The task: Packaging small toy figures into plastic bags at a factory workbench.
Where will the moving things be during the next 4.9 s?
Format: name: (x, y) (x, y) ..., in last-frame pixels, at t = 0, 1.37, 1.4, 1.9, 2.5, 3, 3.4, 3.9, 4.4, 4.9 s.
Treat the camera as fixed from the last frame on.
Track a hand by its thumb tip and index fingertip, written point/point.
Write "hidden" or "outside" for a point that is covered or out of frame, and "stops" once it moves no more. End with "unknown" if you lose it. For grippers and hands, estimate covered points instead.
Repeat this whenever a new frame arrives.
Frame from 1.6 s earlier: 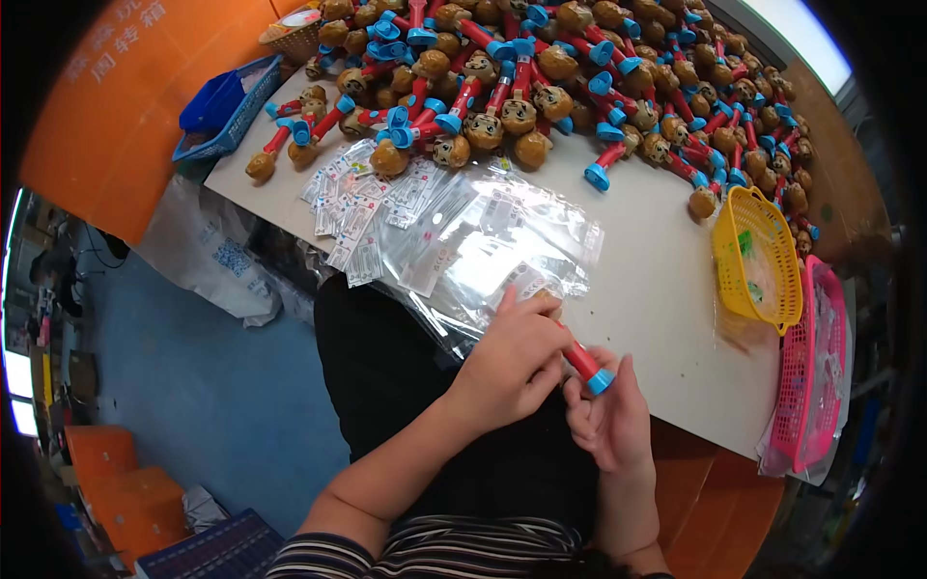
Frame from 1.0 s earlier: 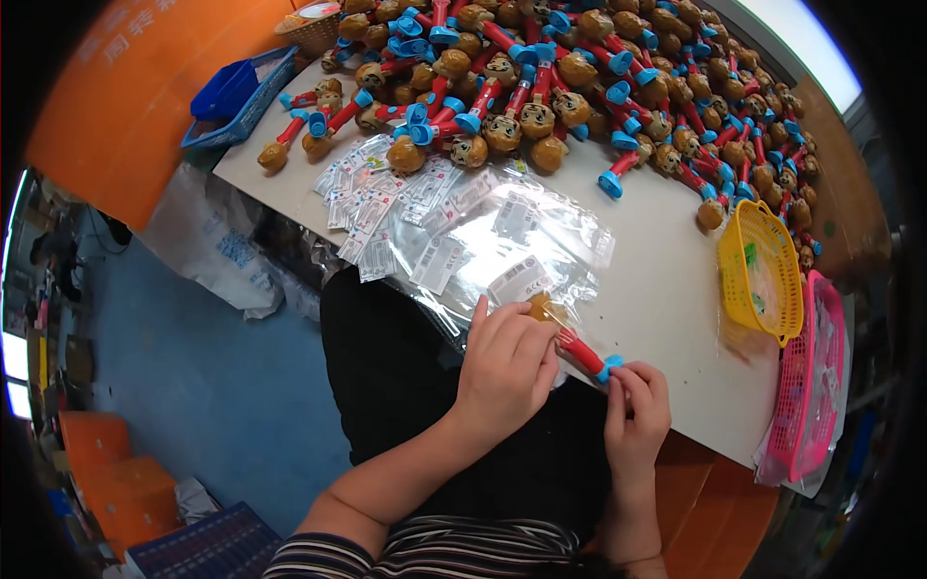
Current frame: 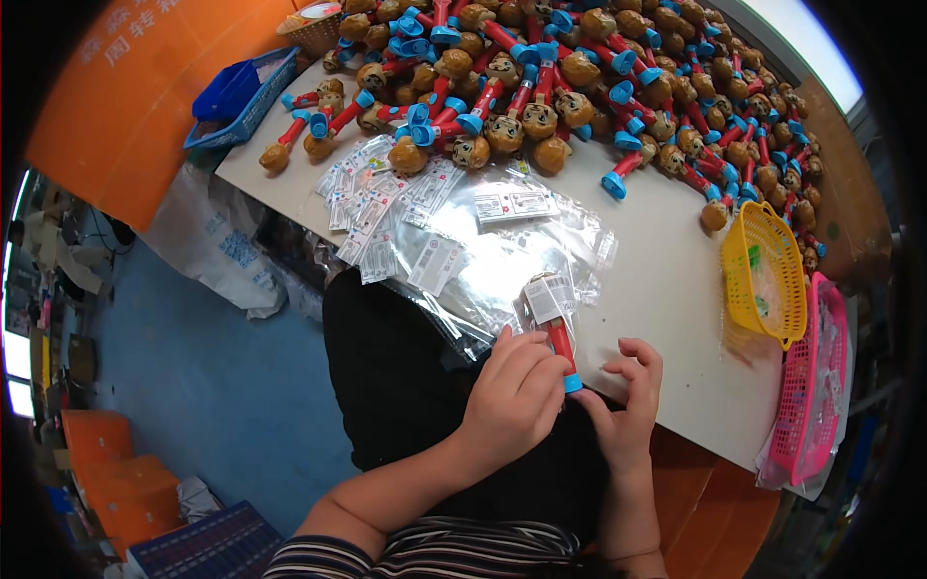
red toy figure with brown head and blue base: (558, 330) (537, 279) stops
clear plastic bag with header and barcode label: (539, 287) (532, 275) (532, 276) (532, 277) (532, 279) (530, 279) (529, 276) stops
left hand: (556, 377)/(564, 364) (503, 400)/(494, 366) (510, 407)/(507, 376) (518, 385)/(531, 383) (515, 380)/(502, 356) (519, 378)/(503, 353) (514, 372)/(500, 351) (516, 376)/(501, 359) (494, 351)/(469, 348) (506, 367)/(486, 360)
right hand: (581, 392)/(611, 363) (578, 387)/(586, 372) (574, 396)/(578, 385) (545, 387)/(546, 376) (542, 390)/(548, 387) (541, 390)/(545, 378) (539, 395)/(540, 384) (537, 390)/(540, 381) (561, 409)/(566, 409) (533, 390)/(537, 378)

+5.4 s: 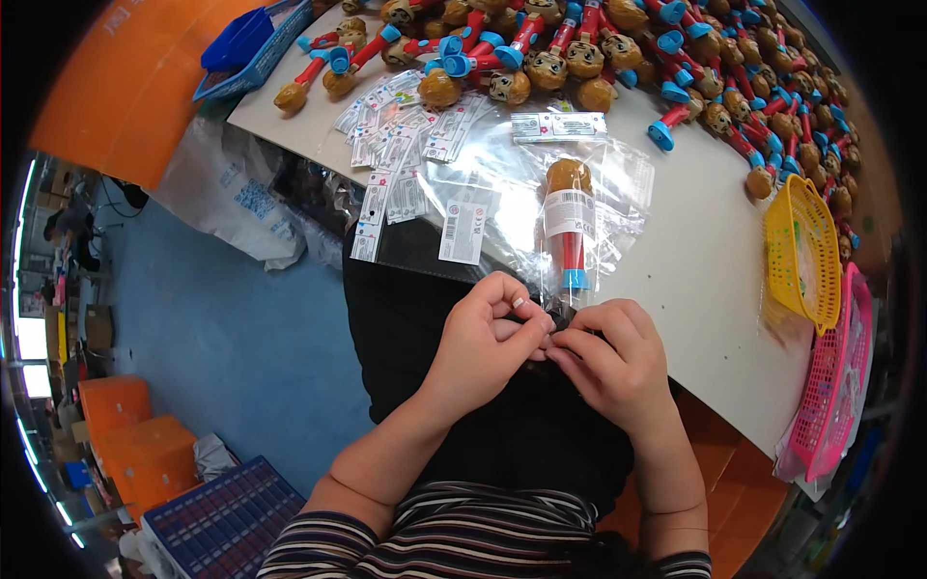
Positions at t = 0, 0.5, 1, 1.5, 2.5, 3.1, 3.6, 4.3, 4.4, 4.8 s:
red toy figure with brown head and blue base: (571, 226) (568, 226) (584, 222) (567, 244) (585, 255) (593, 278) stops
clear plastic bag with header and barcode label: (568, 216) (565, 216) (578, 208) (564, 230) (588, 242) (597, 260) stops
left hand: (546, 321)/(529, 310) (549, 321)/(532, 310) (529, 299)/(511, 304) (518, 328)/(507, 313) (540, 338)/(553, 327) (544, 343)/(545, 341) (545, 339)/(537, 318) (558, 342)/(553, 335) stops
right hand: (563, 351)/(572, 338) (569, 350)/(574, 341) (735, 342)/(730, 352) (814, 280)/(817, 270) (625, 346)/(627, 339) (631, 342)/(630, 344) (632, 327)/(629, 328) (635, 340)/(628, 335) (643, 343)/(642, 318) (620, 369)/(626, 356)

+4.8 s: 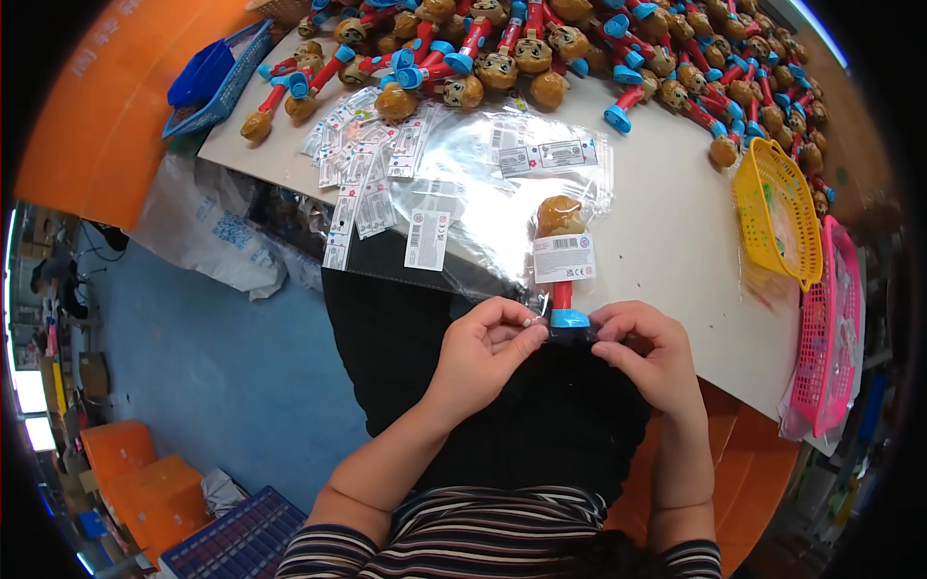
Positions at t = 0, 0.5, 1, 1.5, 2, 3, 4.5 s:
red toy figure with brown head and blue base: (562, 268) (552, 271) (563, 263) (572, 249) (617, 241) (635, 235) (658, 359)
clear plastic bag with header and barcode label: (562, 250) (545, 250) (559, 241) (576, 227) (617, 218) (639, 217) (671, 341)
clear plastic bag with header and barcode label: (426, 240) (426, 240) (426, 240) (426, 240) (520, 338) (482, 309) (558, 171)
left hand: (538, 333)/(533, 322) (533, 344)/(526, 341) (510, 293)/(508, 292) (577, 239)/(570, 163) (511, 377)/(510, 347) (379, 301)/(368, 294) (635, 380)/(628, 382)
right hand: (604, 352)/(608, 338) (606, 331)/(610, 331) (613, 315)/(621, 305) (614, 293)/(617, 288) (649, 282)/(652, 279) (672, 274)/(671, 272) (655, 402)/(654, 384)

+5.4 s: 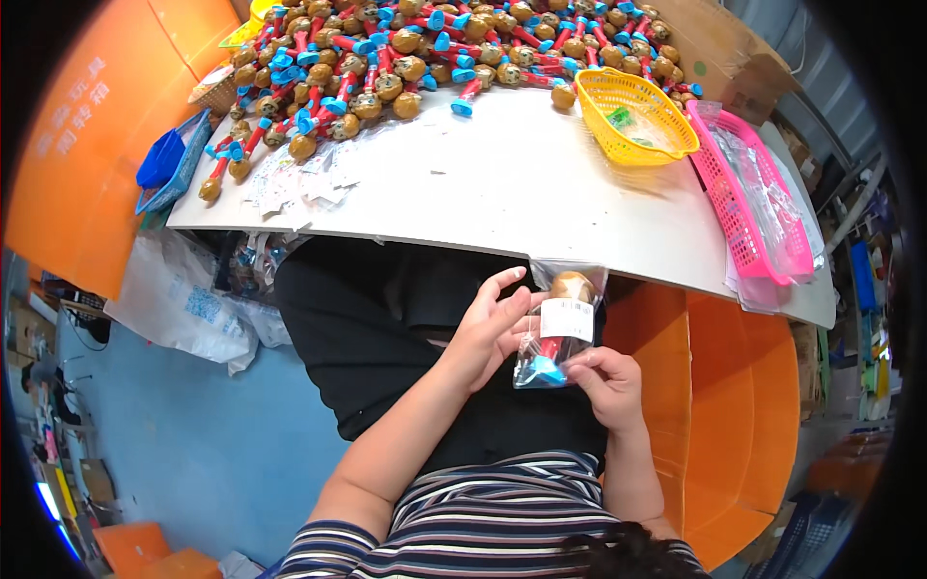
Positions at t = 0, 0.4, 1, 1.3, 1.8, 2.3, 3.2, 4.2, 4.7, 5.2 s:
red toy figure with brown head and blue base: (558, 329) (523, 326) (509, 322) (497, 318) (502, 317) (481, 312) (476, 306) (408, 312) (387, 318) (408, 337)
clear plastic bag with header and barcode label: (563, 316) (509, 308) (485, 304) (475, 302) (484, 301) (458, 298) (453, 292) (396, 302) (381, 308) (407, 328)
left hand: (524, 291)/(529, 276) (511, 278)/(514, 270) (437, 278)/(479, 276) (416, 277)/(468, 274) (417, 277)/(501, 278) (396, 277)/(457, 275) (406, 275)/(445, 266) (401, 305)/(405, 290) (383, 328)/(382, 318) (398, 364)/(409, 380)
right hand: (574, 369)/(569, 368) (581, 364)/(591, 329) (540, 371)/(552, 332) (540, 372)/(553, 331) (543, 363)/(535, 340) (529, 339)/(521, 326) (510, 340)/(537, 313) (448, 334)/(452, 320) (439, 326)/(429, 321) (443, 347)/(435, 341)

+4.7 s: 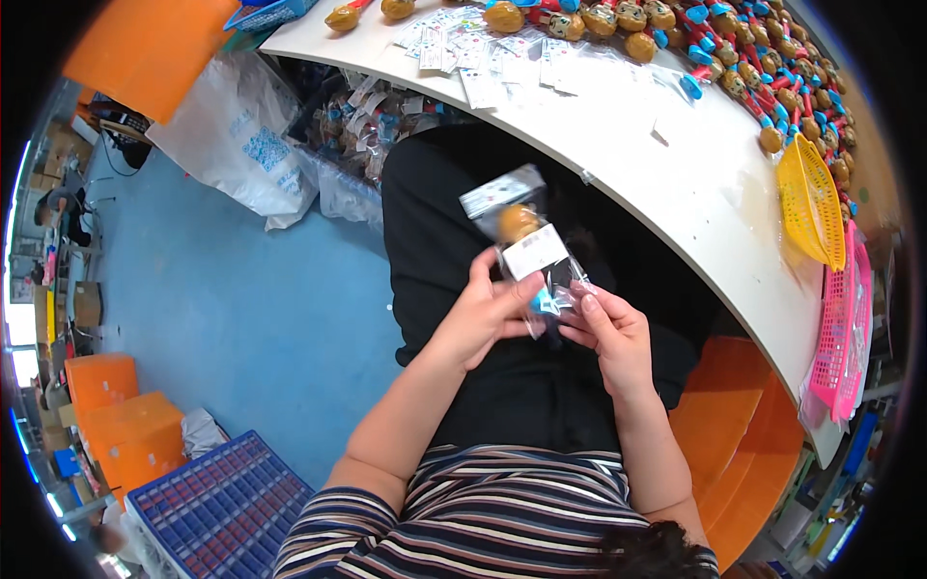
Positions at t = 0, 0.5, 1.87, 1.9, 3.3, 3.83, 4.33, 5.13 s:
red toy figure with brown head and blue base: (530, 261) (539, 289) (562, 336) (562, 331) hidden hidden hidden hidden
clear plastic bag with header and barcode label: (527, 246) (542, 279) (569, 328) (568, 322) hidden hidden hidden hidden
clear plastic bag with header and barcode label: (645, 113) (645, 113) (645, 113) (645, 113) (659, 197) (676, 196) (693, 195) (726, 212)
left hand: (531, 274)/(514, 254) (519, 317)/(520, 338) (556, 330)/(561, 314) (561, 328)/(565, 309) (728, 258)/(737, 220) (696, 258)/(703, 240) (714, 250)/(716, 210) (691, 232)/(694, 225)
right hand: (589, 299)/(573, 285) (575, 320)/(563, 306) (600, 353)/(587, 352) (595, 355)/(584, 355) (727, 276)/(736, 255) (721, 268)/(735, 233) (721, 256)/(731, 236) (745, 217)/(736, 201)

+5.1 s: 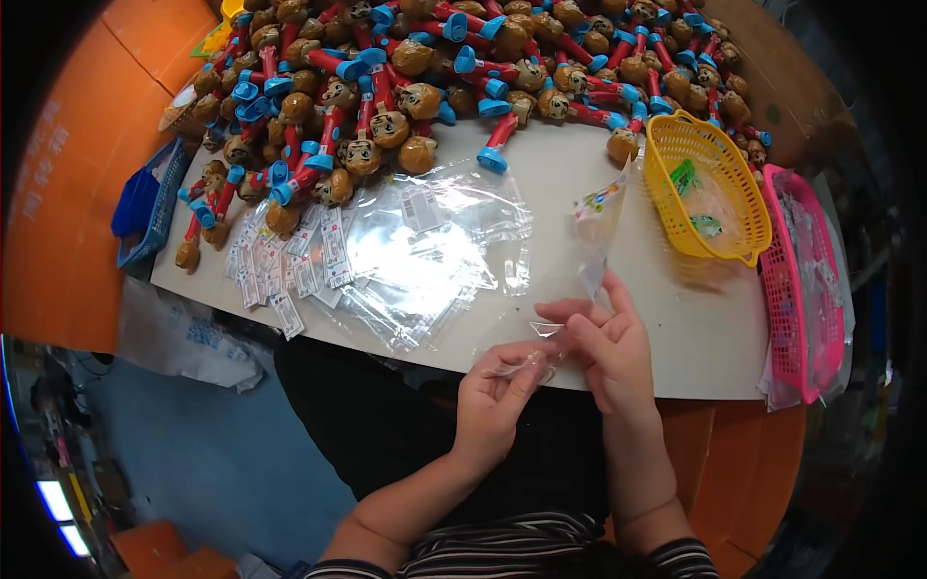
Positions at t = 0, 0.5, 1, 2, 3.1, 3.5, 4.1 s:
clear plastic bag with header and barcode label: (585, 282) (548, 272) (545, 278) (484, 267) (501, 262) (554, 249) (526, 259)
red toy figure with brown head and blue base: (629, 136) (629, 136) (629, 136) (597, 234) (628, 354) (605, 355) (600, 340)
left hand: (518, 363)/(525, 348) (555, 382)/(552, 340) (548, 352)/(555, 337) (532, 331)/(539, 314) (560, 325)/(559, 320) (565, 322)/(563, 316) (580, 331)/(579, 323)
right hand: (583, 312)/(591, 266) (558, 308)/(571, 251) (614, 333)/(646, 261) (585, 209)/(571, 194) (664, 377)/(668, 378) (635, 381)/(644, 375) (634, 360)/(615, 368)

